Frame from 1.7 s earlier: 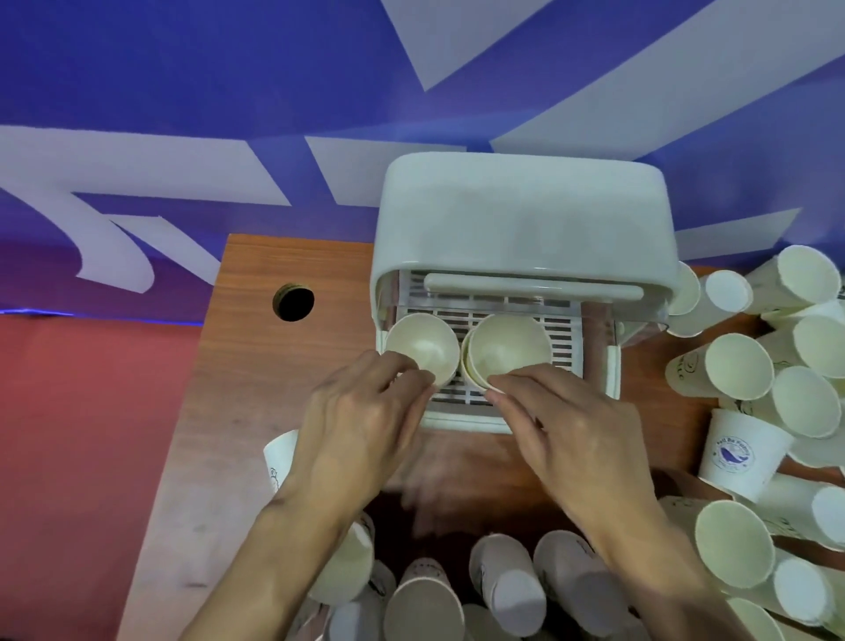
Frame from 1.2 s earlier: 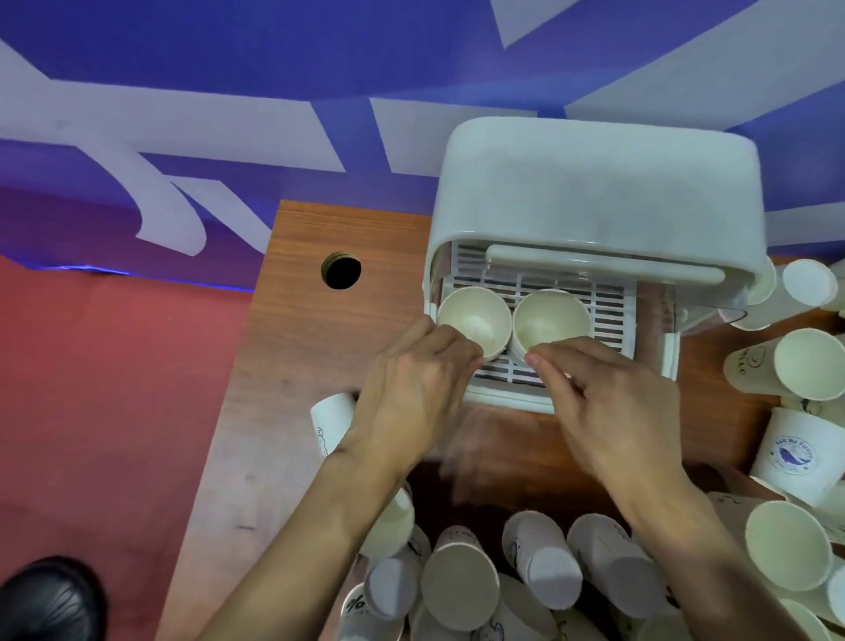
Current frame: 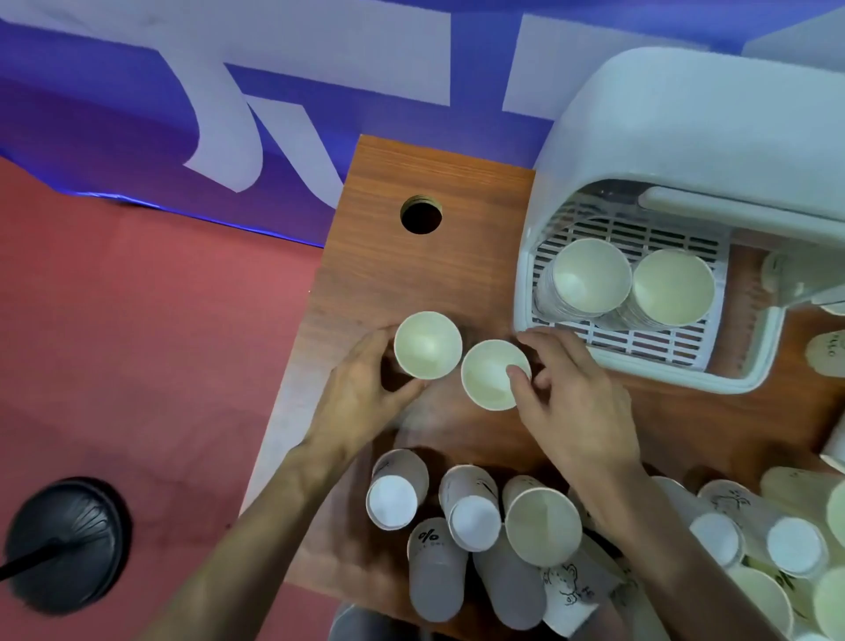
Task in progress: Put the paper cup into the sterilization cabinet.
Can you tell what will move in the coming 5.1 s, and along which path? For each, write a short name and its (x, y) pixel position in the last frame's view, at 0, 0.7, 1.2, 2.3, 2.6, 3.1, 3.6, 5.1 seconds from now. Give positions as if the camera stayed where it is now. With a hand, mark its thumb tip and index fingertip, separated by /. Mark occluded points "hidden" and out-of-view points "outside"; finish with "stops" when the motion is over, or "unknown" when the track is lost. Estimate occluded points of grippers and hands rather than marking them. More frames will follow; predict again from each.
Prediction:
white paper cup: (426, 346) (469, 318) (643, 256) (579, 274) (589, 246) (600, 224) (611, 202) (611, 202)
white paper cup: (495, 375) (537, 366) (787, 300) (673, 286) (696, 262) (695, 242) (695, 220) (695, 220)
stack of paper cups: (570, 291) (570, 291) hidden (570, 295) (583, 275) (606, 241) (588, 229) (588, 229)
stack of paper cups: (650, 301) (650, 301) (650, 301) (648, 306) (658, 287) (651, 249) (655, 242) (655, 242)
white paper cup: (396, 489) (396, 489) (396, 489) (396, 489) (396, 489) (396, 489) (396, 489) (411, 391)
white paper cup: (470, 506) (470, 506) (470, 506) (470, 506) (470, 506) (470, 506) (470, 506) (475, 399)
left hand: (432, 378)/(411, 324) (447, 346)/(459, 346) (614, 298)/(616, 289) (552, 328)/(551, 306) (566, 301)/(558, 281) (570, 247)/(581, 219) (566, 287)/(610, 231) (430, 445)/(386, 389)
right hand: (517, 367)/(519, 340) (558, 407)/(548, 407) (779, 360)/(761, 347) (644, 328)/(650, 314) (664, 316)/(685, 302) (666, 255)/(679, 243) (710, 312)/(716, 268) (466, 430)/(490, 409)

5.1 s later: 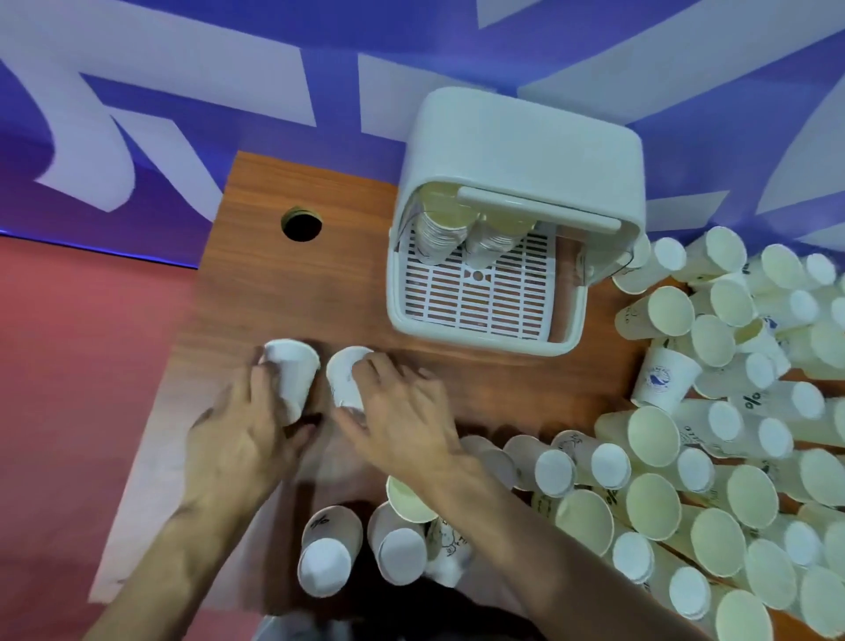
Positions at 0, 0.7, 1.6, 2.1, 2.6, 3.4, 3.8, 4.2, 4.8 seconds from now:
white paper cup: (349, 377) (354, 353) (347, 361) (347, 361) (347, 361) (347, 361) hidden hidden hidden
paper cup with percent sign: (329, 549) (329, 549) (335, 539) (331, 478) (328, 485) (287, 360) (304, 371) (358, 300) (433, 275)
white paper cup: (412, 498) (412, 498) (412, 485) (391, 439) (387, 432) (368, 348) (366, 355) (465, 305) (491, 280)
left hand: (316, 430)/(267, 382) (298, 393)/(294, 392) (328, 590)/(333, 527) (350, 499)/(307, 467) (326, 493)/(319, 496) (288, 391)/(289, 389) (312, 407)/(306, 396) (358, 334)/(355, 332) (433, 303)/(421, 307)
right hand: (345, 408)/(368, 388) (384, 399)/(369, 389) (414, 462)/(410, 463) (381, 448)/(400, 438) (396, 465)/(401, 479) (381, 379)/(380, 380) (369, 390)/(373, 391) (471, 343)/(469, 340) (493, 310)/(492, 303)

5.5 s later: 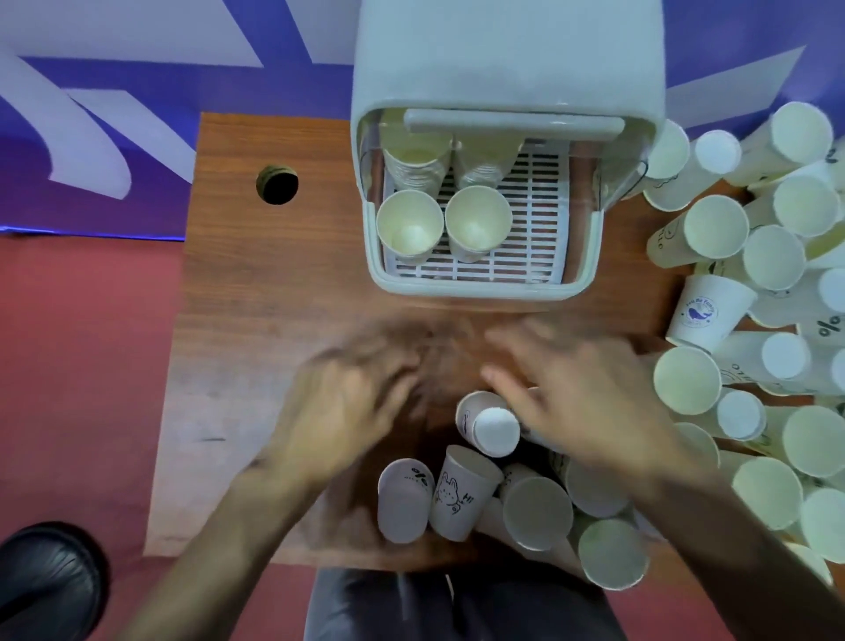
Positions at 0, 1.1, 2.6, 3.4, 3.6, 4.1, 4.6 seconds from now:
paper cup with percent sign: (404, 500) (375, 412) (409, 211) (415, 226) stops
paper cup with blue whale logo: (487, 423) (427, 368) (479, 219) stops
paper cup with bunny drawing: (462, 492) (462, 492) (462, 492) (462, 492) (465, 494) (439, 410) (422, 401)
paper cup with bunny drawing: (545, 422) (545, 422) (545, 422) (545, 417) (538, 417) (472, 348) (467, 341)
left hand: (410, 373)/(411, 364) (382, 411)/(342, 376) (420, 248)/(411, 243) (497, 410)/(495, 404) (473, 479)/(467, 450) (440, 420)/(442, 396) (420, 423)/(414, 407)
right hand: (494, 367)/(494, 334) (424, 376)/(426, 332) (484, 248)/(483, 240) (543, 402)/(547, 374) (538, 438)/(548, 403) (480, 382)/(508, 348) (464, 353)/(472, 300)

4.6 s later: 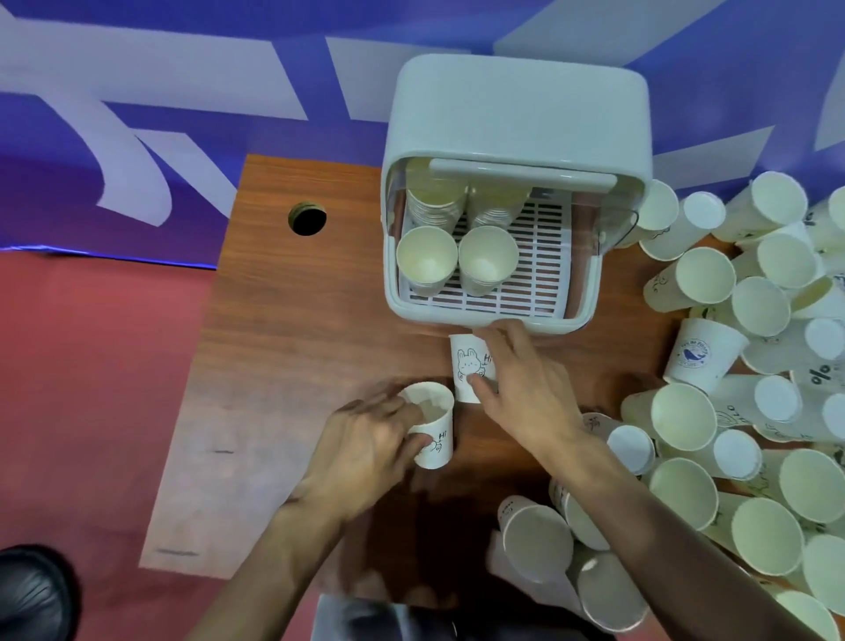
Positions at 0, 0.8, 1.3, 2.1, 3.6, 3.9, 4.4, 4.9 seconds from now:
paper cup with bunny drawing: (428, 424) (405, 236) (429, 230) (425, 256) (435, 250) (435, 250) (435, 250) hidden
paper cup with bunny drawing: (474, 367) (497, 236) (490, 245) (494, 247) (487, 251) (487, 251) (487, 251) hidden
white paper cup: (535, 539) (535, 539) (535, 539) (535, 539) (466, 415) (428, 230) (412, 235) (427, 254)
white paper cup: (582, 515) (582, 515) (582, 515) (582, 515) (535, 389) (526, 225) (514, 254) (494, 257)
left hand: (425, 444)/(421, 427) (402, 264)/(392, 270) (427, 257)/(422, 259) (433, 277)/(422, 288) (443, 436)/(444, 442) (426, 264)/(424, 267) (412, 264)/(411, 265) (424, 287)/(422, 286)
right hand: (470, 378)/(480, 329) (502, 273)/(506, 276) (495, 270)/(495, 265) (492, 272)/(492, 279) (525, 419)/(538, 421) (531, 261)/(525, 257) (524, 283)/(519, 274) (507, 284)/(504, 281)

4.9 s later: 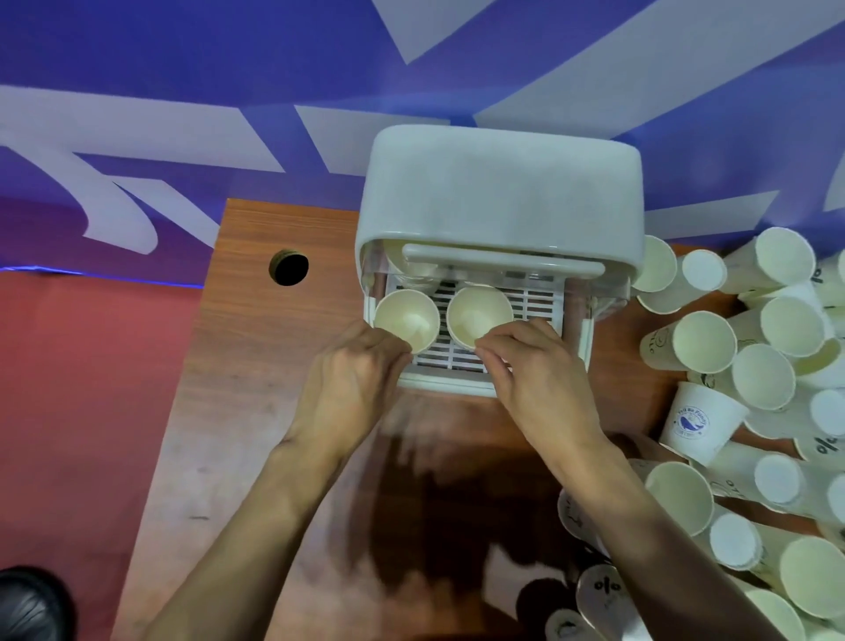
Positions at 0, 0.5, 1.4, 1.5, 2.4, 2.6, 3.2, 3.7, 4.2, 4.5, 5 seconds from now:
white paper cup with black drawing: (581, 518) (581, 518) (528, 470) (526, 477) (396, 320) (404, 319) stops
white paper cup: (675, 494) (666, 491) (617, 455) (609, 451) (490, 323) (493, 321) (478, 317) stops
white paper cup: outside outside outside outside outside outside outside outside outside outside (499, 568)
paper cup with percent sign: (609, 601) (609, 601) (609, 601) (609, 601) (609, 601) (609, 601) (609, 601) (609, 601) (609, 601) (611, 609) (585, 639)
left hand: (402, 357)/(400, 356) (560, 510)/(578, 480) (555, 504)/(530, 470) (543, 487)/(536, 450) (391, 352)/(390, 352) (405, 355)/(401, 346) (433, 352)/(420, 338) (653, 535)/(652, 544) outside outside (465, 587)/(465, 603)
right hand: (490, 353)/(488, 350) (664, 479)/(649, 465) (608, 496)/(607, 485) (610, 493)/(608, 492) (506, 357)/(494, 351) (498, 357)/(492, 347) (495, 354)/(494, 341) (708, 535)/(697, 524) outside outside outside

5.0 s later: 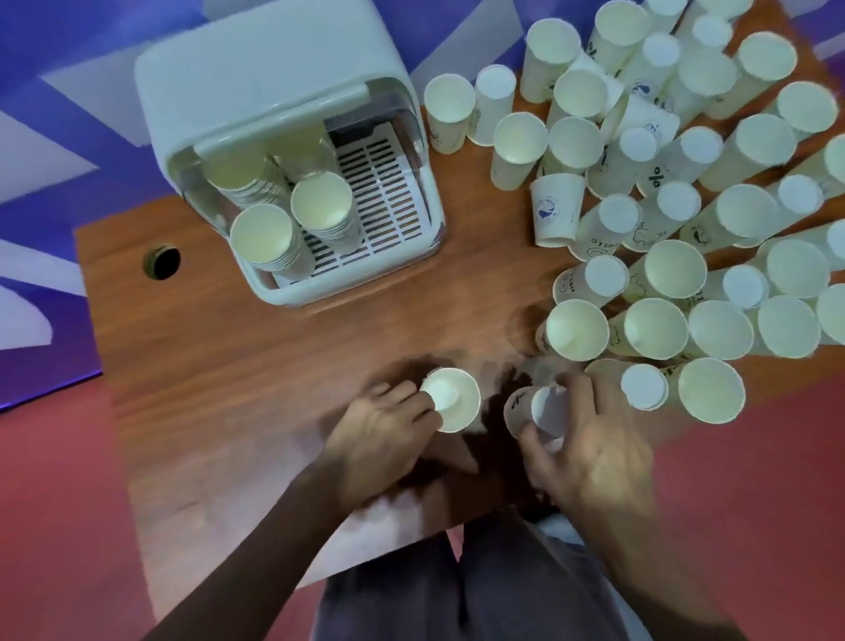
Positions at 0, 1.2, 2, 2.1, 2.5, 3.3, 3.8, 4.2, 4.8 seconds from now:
white paper cup: (449, 399) (277, 322) (243, 225) (254, 228) (267, 234) stops
paper cup with percent sign: (536, 412) (358, 321) (321, 192) (323, 196) (325, 202) (324, 212) stops
paper cup with blue whale logo: (556, 209) (556, 209) (556, 209) (556, 209) (556, 209) (556, 209) (567, 206) (533, 238) (357, 333)
white paper cup: (605, 226) (605, 226) (605, 226) (605, 226) (605, 226) (605, 226) (605, 226) (574, 230) (411, 340)
left hand: (420, 421)/(423, 431) (267, 348)/(271, 350) (239, 257)/(241, 255) (259, 259)/(251, 252) (266, 253)/(267, 260) (516, 225)/(515, 210) (560, 217)/(556, 171) (533, 219)/(533, 203) (362, 359)/(357, 354)
right hand: (535, 415)/(561, 391) (349, 329)/(357, 312) (331, 216)/(326, 210) (326, 217)/(322, 217) (331, 226)/(329, 229) (579, 210)/(584, 191) (602, 234)/(620, 193) (568, 238)/(583, 199) (401, 346)/(433, 323)

